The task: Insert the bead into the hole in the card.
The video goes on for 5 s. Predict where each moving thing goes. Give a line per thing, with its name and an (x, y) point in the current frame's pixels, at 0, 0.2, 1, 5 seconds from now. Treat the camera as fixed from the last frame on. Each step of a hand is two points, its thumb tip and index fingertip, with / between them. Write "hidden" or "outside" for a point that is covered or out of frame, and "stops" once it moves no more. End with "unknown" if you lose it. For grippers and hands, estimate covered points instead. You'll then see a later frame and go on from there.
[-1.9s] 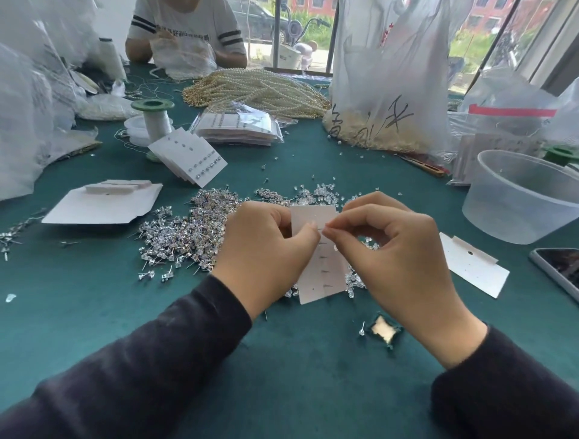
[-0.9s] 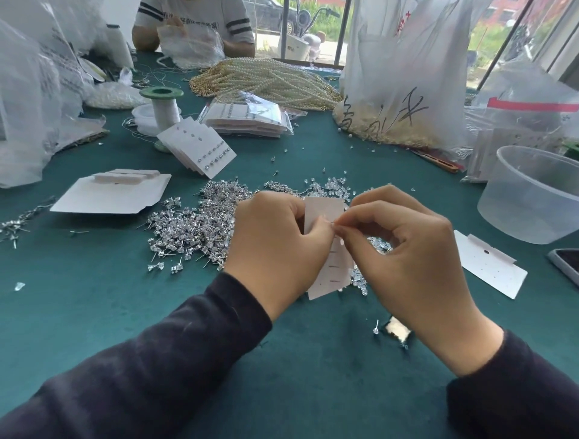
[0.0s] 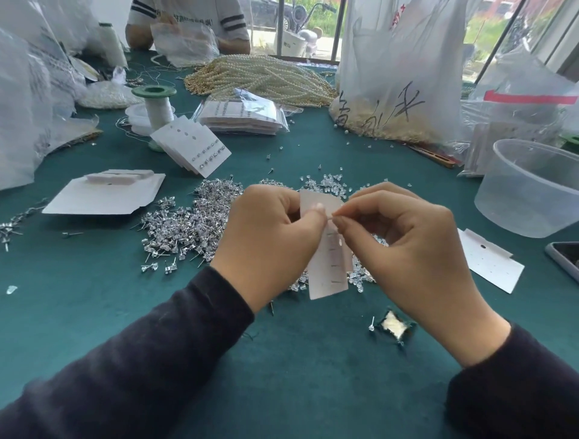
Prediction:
white earring display card: (326, 244) (327, 248) (407, 190) (367, 248)
left hand: (327, 207)/(310, 235) (328, 210)/(310, 240) (299, 260)/(297, 228) (335, 208)/(328, 215)
right hand: (334, 220)/(328, 217) (333, 221)/(329, 224) (411, 176)/(401, 173) (354, 235)/(316, 212)

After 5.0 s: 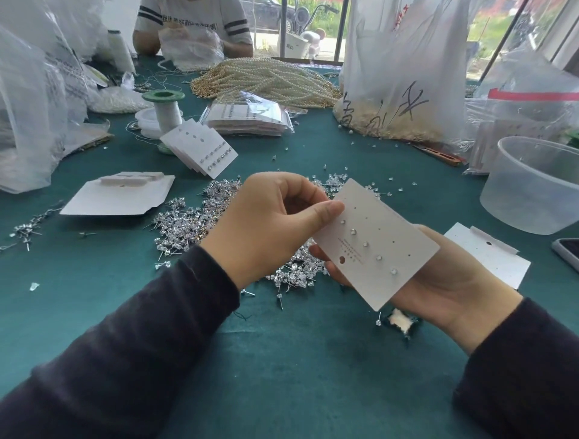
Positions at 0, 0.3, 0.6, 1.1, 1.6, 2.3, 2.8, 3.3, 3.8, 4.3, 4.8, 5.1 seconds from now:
white earring display card: (373, 243) (358, 242) (346, 250) (323, 225) (299, 200) (311, 221) (329, 238) (335, 254) (333, 255) (338, 258) (337, 250) (340, 243)
left hand: (342, 206)/(334, 212) (348, 201)/(336, 215) (348, 204)/(346, 228) (297, 204)/(302, 198) (273, 185)/(274, 182) (286, 205)/(286, 202) (301, 220)/(303, 215) (318, 226)/(325, 233) (320, 222)/(325, 230) (328, 224)/(332, 234) (329, 218)/(333, 228) (350, 196)/(340, 222)
right hand: (360, 231)/(322, 210) (341, 230)/(327, 215) (340, 219)/(332, 212) (367, 221)/(356, 218) (350, 223)/(356, 231) (364, 215)/(367, 214) (371, 196)/(372, 195) (330, 222)/(329, 225) (329, 225)/(327, 227) (329, 225)/(322, 229) (333, 218)/(331, 221) (338, 209)/(339, 213)

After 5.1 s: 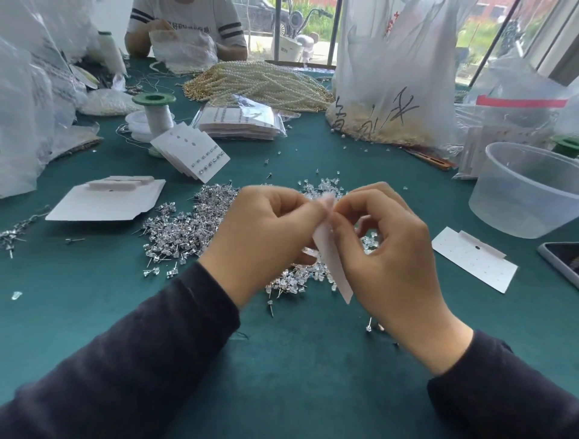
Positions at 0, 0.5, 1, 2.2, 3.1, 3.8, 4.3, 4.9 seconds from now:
white earring display card: (331, 249) (375, 221) (374, 237) (313, 231) (299, 249) (266, 197) (272, 191) (277, 194)
small silver stud earring: hidden (376, 185) (353, 205) (286, 197) hidden hidden hidden hidden
left hand: (340, 202)/(331, 228) (291, 233)/(292, 235) (275, 225)/(285, 223) (228, 197)/(228, 188) (303, 191)/(292, 206) (236, 202)/(239, 201) (242, 207)/(245, 209) (244, 212)/(249, 214)
right hand: (329, 215)/(329, 219) (374, 190)/(371, 187) (363, 218)/(331, 216) (317, 226)/(266, 214) (291, 206)/(292, 213) (333, 228)/(334, 237) (349, 212)/(358, 226) (324, 235)/(327, 241)

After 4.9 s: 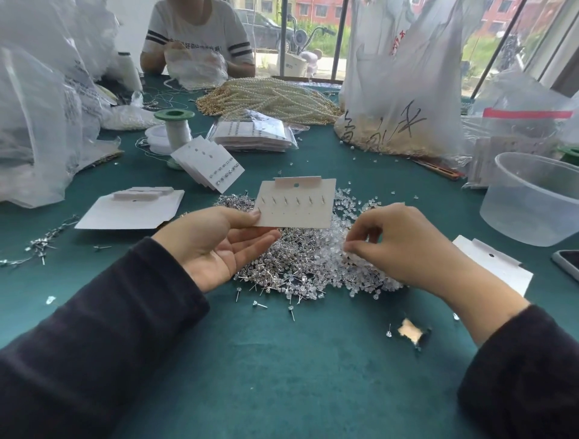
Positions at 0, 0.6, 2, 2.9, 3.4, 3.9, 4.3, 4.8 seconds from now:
white earring display card: (295, 203) (306, 219) (309, 227) (314, 225) (312, 227) (315, 222) (312, 228) (355, 210)
left hand: (263, 220)/(269, 222) (274, 230)/(277, 232) (292, 229)/(294, 236) (300, 220)/(304, 233) (300, 225)/(302, 235) (303, 220)/(305, 229) (294, 229)/(301, 236) (186, 196)/(177, 202)
right hand: (339, 243)/(343, 248) (355, 219)/(348, 217) (297, 232)/(295, 233) (302, 226)/(301, 227) (303, 228)/(302, 233) (310, 226)/(307, 227) (306, 231)/(302, 237) (356, 184)/(356, 187)

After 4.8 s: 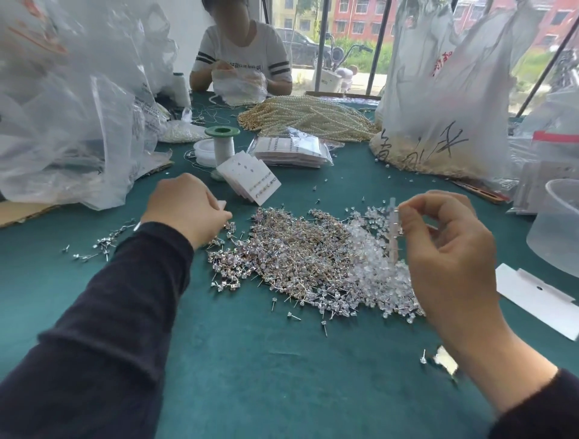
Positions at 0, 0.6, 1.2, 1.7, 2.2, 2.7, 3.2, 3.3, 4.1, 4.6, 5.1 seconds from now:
white earring display card: (394, 232) (382, 245) (367, 268) (361, 268) (345, 239) (306, 234) (312, 244) (313, 247) (336, 268) stops
small silver stud earring: hidden (392, 210) (369, 226) (372, 228) hidden hidden hidden hidden hidden hidden hidden
left hand: (230, 207)/(221, 212) (263, 217)/(261, 218) (367, 249)/(369, 238) (398, 279)/(375, 238) (355, 243)/(362, 225) (296, 216)/(309, 212) (302, 230)/(320, 228) (305, 232)/(324, 231) (333, 238)/(342, 247) (332, 240)/(341, 252) (333, 239)/(346, 249)
right hand: (396, 206)/(396, 210) (390, 212)/(365, 206) (374, 242)/(341, 225) (371, 242)/(344, 223) (367, 235)/(363, 215) (384, 252)/(378, 243) (383, 239)/(394, 251) (388, 236)/(392, 243) (344, 241)/(342, 241) (342, 246)/(340, 251) (342, 241)/(336, 244)

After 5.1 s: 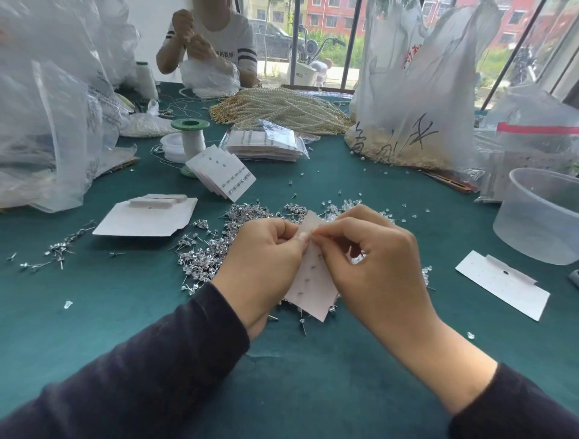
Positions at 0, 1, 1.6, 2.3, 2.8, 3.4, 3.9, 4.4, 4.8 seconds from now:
white earring display card: (312, 266) (315, 260) (315, 262) (352, 236) (369, 233) (357, 238) (323, 256) (292, 235) (296, 238)
left hand: (309, 234)/(321, 244) (309, 227)/(316, 239) (310, 227)/(311, 243) (193, 225)/(199, 226) (334, 233)/(334, 226) (342, 232)/(329, 229) (329, 221)/(339, 243) (278, 242)/(294, 241) (283, 243)/(303, 241)
right hand: (318, 236)/(312, 239) (317, 238)/(316, 243) (316, 238)/(315, 244) (350, 213)/(356, 206) unknown

